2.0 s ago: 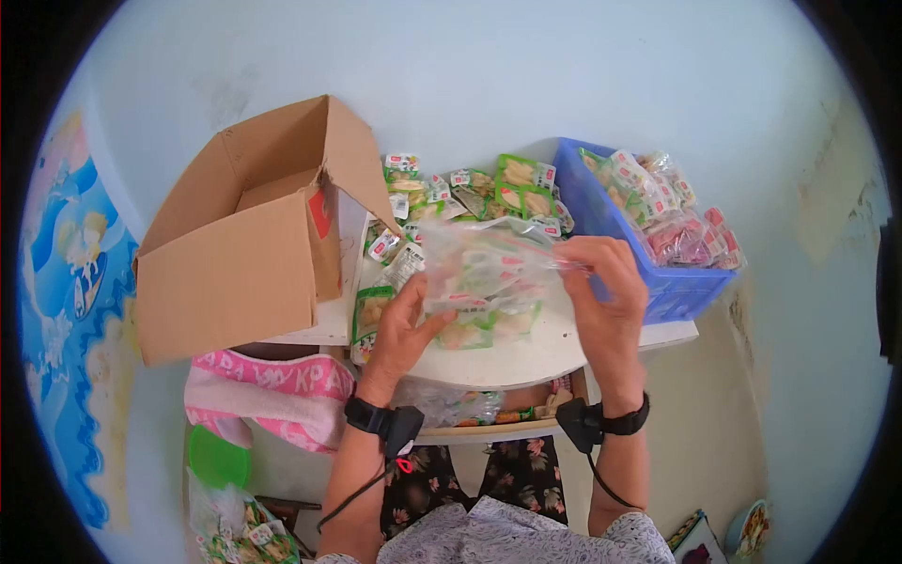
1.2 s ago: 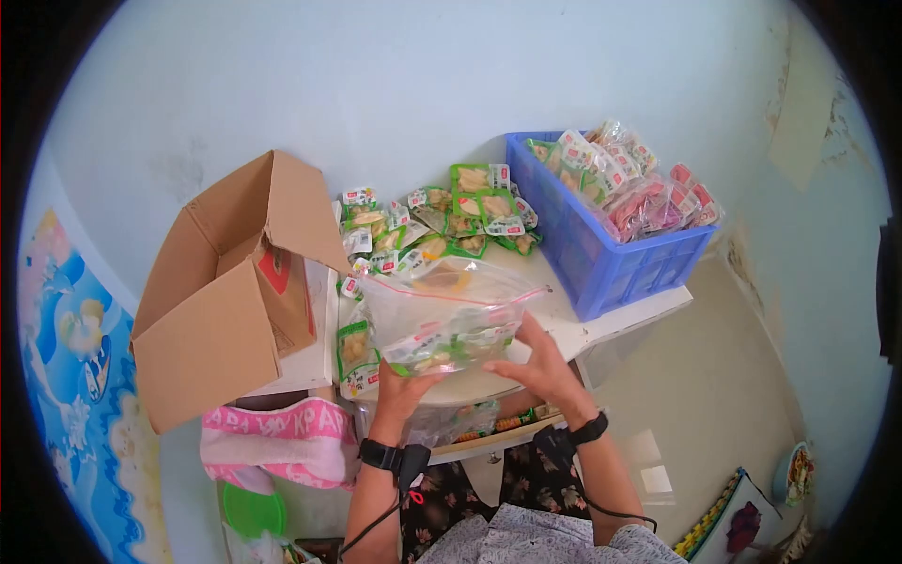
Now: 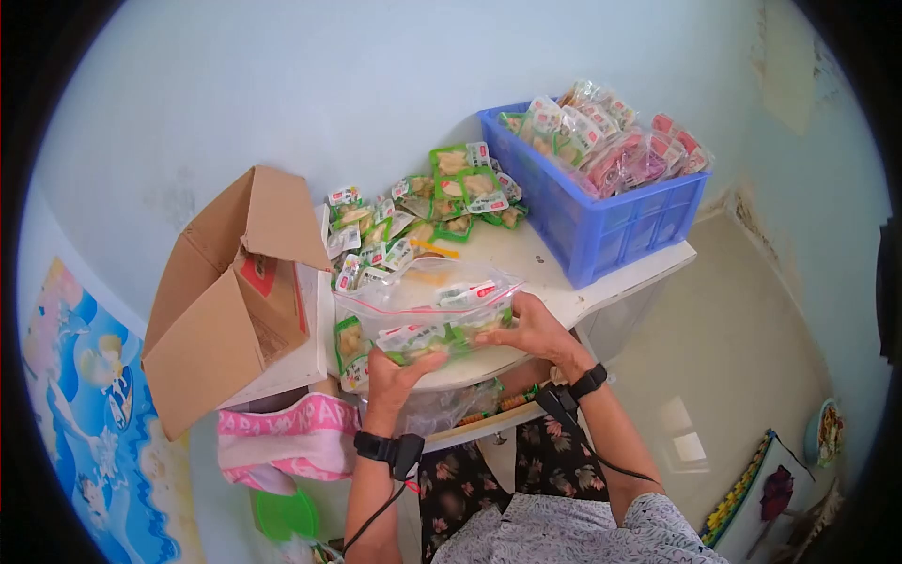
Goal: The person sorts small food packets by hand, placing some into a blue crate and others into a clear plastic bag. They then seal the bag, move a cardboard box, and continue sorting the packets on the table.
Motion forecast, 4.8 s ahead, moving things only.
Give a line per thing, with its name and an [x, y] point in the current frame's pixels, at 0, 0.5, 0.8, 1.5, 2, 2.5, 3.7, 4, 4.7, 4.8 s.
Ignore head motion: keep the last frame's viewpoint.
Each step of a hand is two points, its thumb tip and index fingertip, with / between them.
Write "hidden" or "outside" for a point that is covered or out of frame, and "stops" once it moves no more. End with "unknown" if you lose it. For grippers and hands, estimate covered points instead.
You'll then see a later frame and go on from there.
clear zip bag filled with green packets: [434, 313] [436, 299] [427, 296] [448, 301] [438, 290] [429, 290] [430, 293] [431, 290] [438, 295] [439, 296]
left hand: [440, 356]/[424, 327] [364, 274]/[372, 264] [343, 264]/[350, 253] [421, 235]/[417, 207] [402, 227]/[390, 222] [369, 254]/[369, 243] [355, 252]/[348, 252] [353, 255]/[348, 254] [362, 291]/[351, 262] [385, 311]/[361, 251]
right hand: [479, 339]/[475, 303] [494, 238]/[481, 230] [491, 214]/[484, 217] [481, 210]/[479, 208] [499, 205]/[497, 205] [496, 205]/[493, 205] [509, 209]/[505, 206] [516, 210]/[510, 205] [492, 265]/[481, 263] [495, 267]/[484, 267]

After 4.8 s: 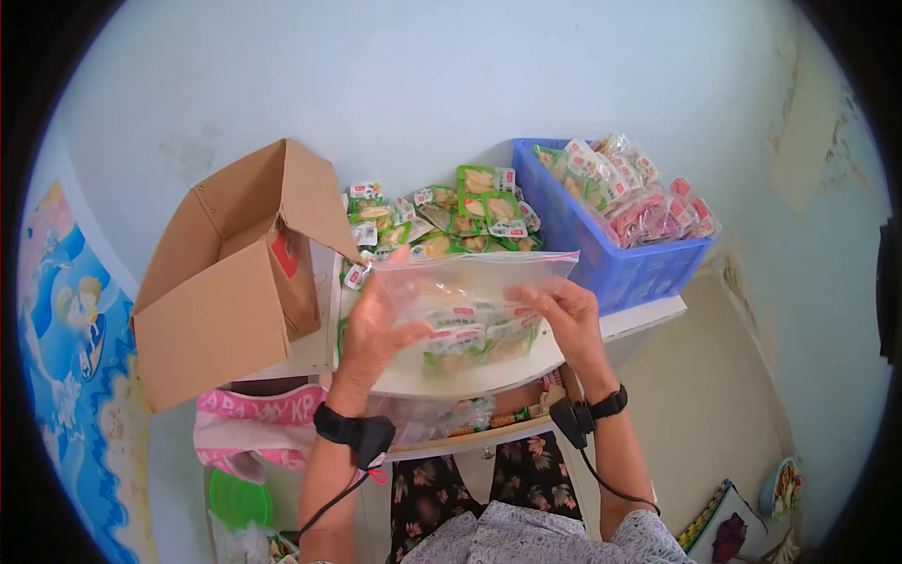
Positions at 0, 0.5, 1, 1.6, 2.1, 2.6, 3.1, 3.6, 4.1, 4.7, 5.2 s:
clear zip bag filled with green packets: [476, 312] [482, 305] [480, 328] [498, 341] [489, 337] [481, 333] [635, 206] [630, 201] [623, 205] stops
left hand: [427, 317]/[409, 254] [447, 312]/[455, 309] [435, 308]/[405, 268] [478, 367]/[481, 309] [474, 362]/[467, 309] [472, 369]/[451, 329] [600, 206]/[585, 171] [594, 180]/[584, 163] [584, 181]/[576, 161] [431, 395]/[425, 383] [418, 439]/[400, 411]
right hand: [529, 294]/[517, 291] [538, 286]/[528, 293] [528, 304]/[537, 320] [529, 316]/[536, 330] [511, 358]/[519, 338] [517, 355]/[535, 349] [651, 261]/[657, 257] [643, 235]/[658, 234] [656, 248]/[665, 244] [555, 428]/[557, 420] [502, 431]/[503, 426]

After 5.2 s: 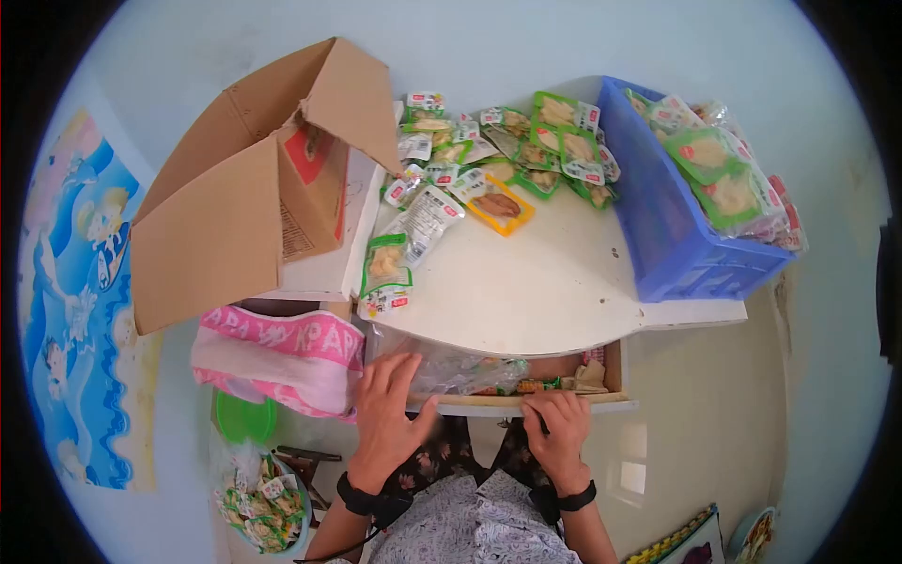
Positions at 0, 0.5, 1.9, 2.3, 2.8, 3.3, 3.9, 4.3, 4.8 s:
clear plastic zip bag: [437, 369] [444, 368] [529, 400] [520, 406] [466, 331] [530, 287] [533, 300] [510, 291] [517, 288]
left hand: [431, 396]/[418, 362] [368, 381]/[377, 384] [458, 403]/[482, 396] [440, 405]/[457, 357] [378, 369]/[376, 315] [588, 370]/[585, 313] [523, 314]/[530, 282] [478, 341]/[469, 333] [527, 305]/[514, 260]
right hand: [528, 406]/[531, 401] [543, 418]/[554, 382] [623, 367]/[614, 366] [626, 367]/[625, 355] [625, 362]/[624, 351] [600, 375]/[604, 365] [587, 326]/[613, 314] [575, 331]/[588, 309] [558, 311]/[573, 285]

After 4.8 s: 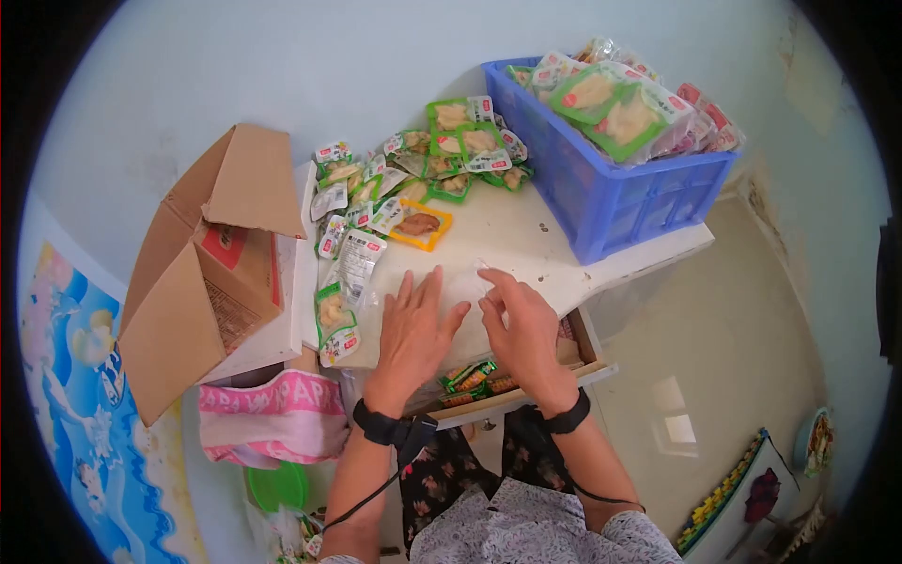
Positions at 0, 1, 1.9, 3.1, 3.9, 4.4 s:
clear plastic zip bag: [444, 296] [440, 312] [441, 308] [436, 288] [417, 300] [421, 303]
green and white snack packet: [335, 320] [335, 320] [352, 307] [577, 317] [538, 327] [532, 329]
left hand: [458, 309]/[434, 271] [420, 336]/[394, 297] [327, 337]/[312, 308] [507, 309]/[482, 299] [478, 337]/[474, 335] [469, 333]/[463, 331]
right hand: [483, 304]/[487, 275] [509, 289]/[509, 267] [502, 283]/[503, 270] [604, 316]/[597, 312] [564, 308]/[558, 315] [555, 311]/[550, 319]

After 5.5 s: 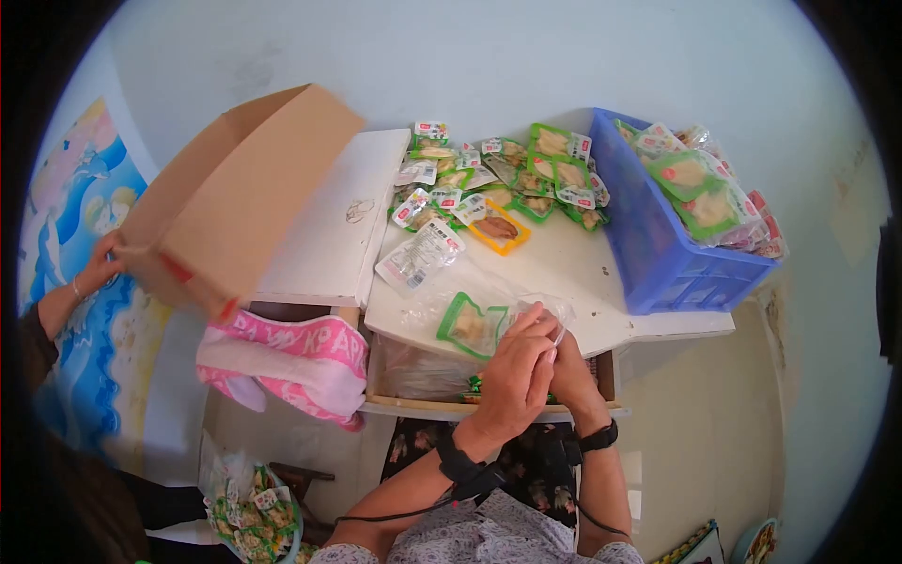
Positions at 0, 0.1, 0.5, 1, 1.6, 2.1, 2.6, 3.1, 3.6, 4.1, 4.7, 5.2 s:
green and white snack packet: [475, 327] [470, 327] [446, 323] [444, 319] [444, 319] [444, 319] [444, 319] [454, 318] [463, 316] stops
brown cardboard box: [233, 200] [233, 200] [233, 200] [233, 200] [233, 200] [233, 200] [233, 200] [281, 105] [356, 69] [324, 86] [218, 135] [163, 211]
left hand: [550, 351]/[552, 343] [540, 349]/[542, 340] [544, 344]/[546, 335] [467, 353]/[466, 325] [425, 417]/[423, 403] [260, 389]/[229, 374] [216, 244]/[140, 214] [259, 215]/[185, 177] [297, 222]/[237, 153] [234, 250]/[183, 200] [190, 344]/[186, 317] [185, 372]/[195, 345]
right hand: [522, 346]/[521, 312] [527, 345]/[529, 316] [511, 321]/[502, 304] [543, 327]/[539, 299] [534, 312]/[536, 306] [533, 315]/[535, 308] [528, 320]/[529, 314] [592, 314]/[591, 307] [413, 201]/[424, 198] [331, 181]/[349, 152] [205, 337]/[207, 316] [236, 436]/[139, 337]

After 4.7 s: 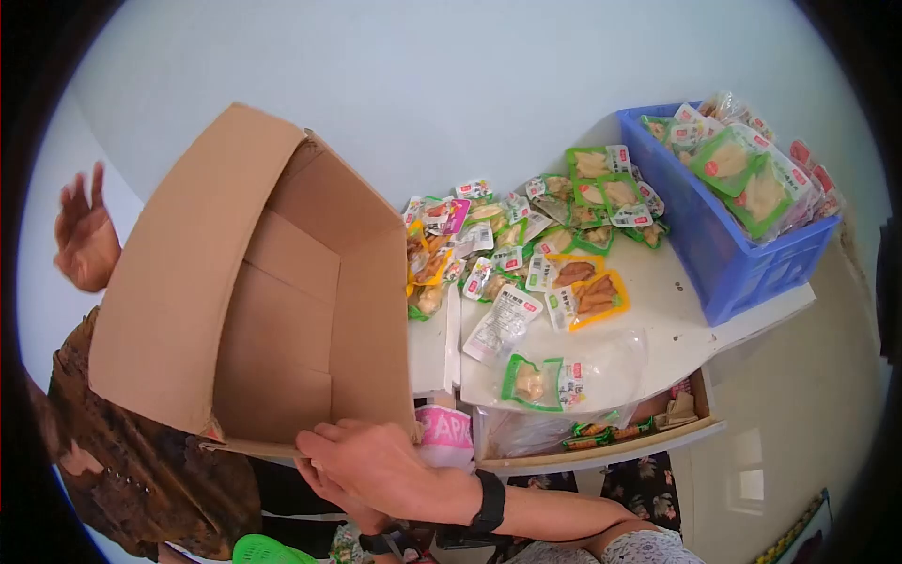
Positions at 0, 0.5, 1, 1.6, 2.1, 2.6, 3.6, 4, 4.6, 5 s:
brown cardboard box: [268, 289] [245, 365] outside outside outside outside hidden hidden hidden hidden
green and white snack packet: [427, 299] [427, 299] [427, 299] [427, 299] [427, 299] [427, 299] [479, 338] [592, 464] [709, 425] [671, 412]
bunch of yellow snack packets: [427, 254] [427, 254] [427, 254] [421, 259] [486, 250] [539, 275] stops
left hand: [301, 455]/[291, 429] [301, 479]/[305, 453] [402, 500]/[406, 491] [421, 255]/[377, 242] [506, 241]/[475, 212] [484, 256]/[472, 237] [478, 364]/[457, 340] [556, 476]/[548, 444] [633, 422]/[621, 394] [619, 415]/[623, 410]
right hand: [314, 460]/[312, 446] [355, 525]/[256, 471] [449, 483]/[415, 465] [687, 465]/[683, 451] [629, 477]/[625, 472] [629, 482]/[625, 473] [637, 493]/[633, 485] [641, 451]/[636, 437] [720, 426]/[714, 418] [689, 406]/[680, 402]

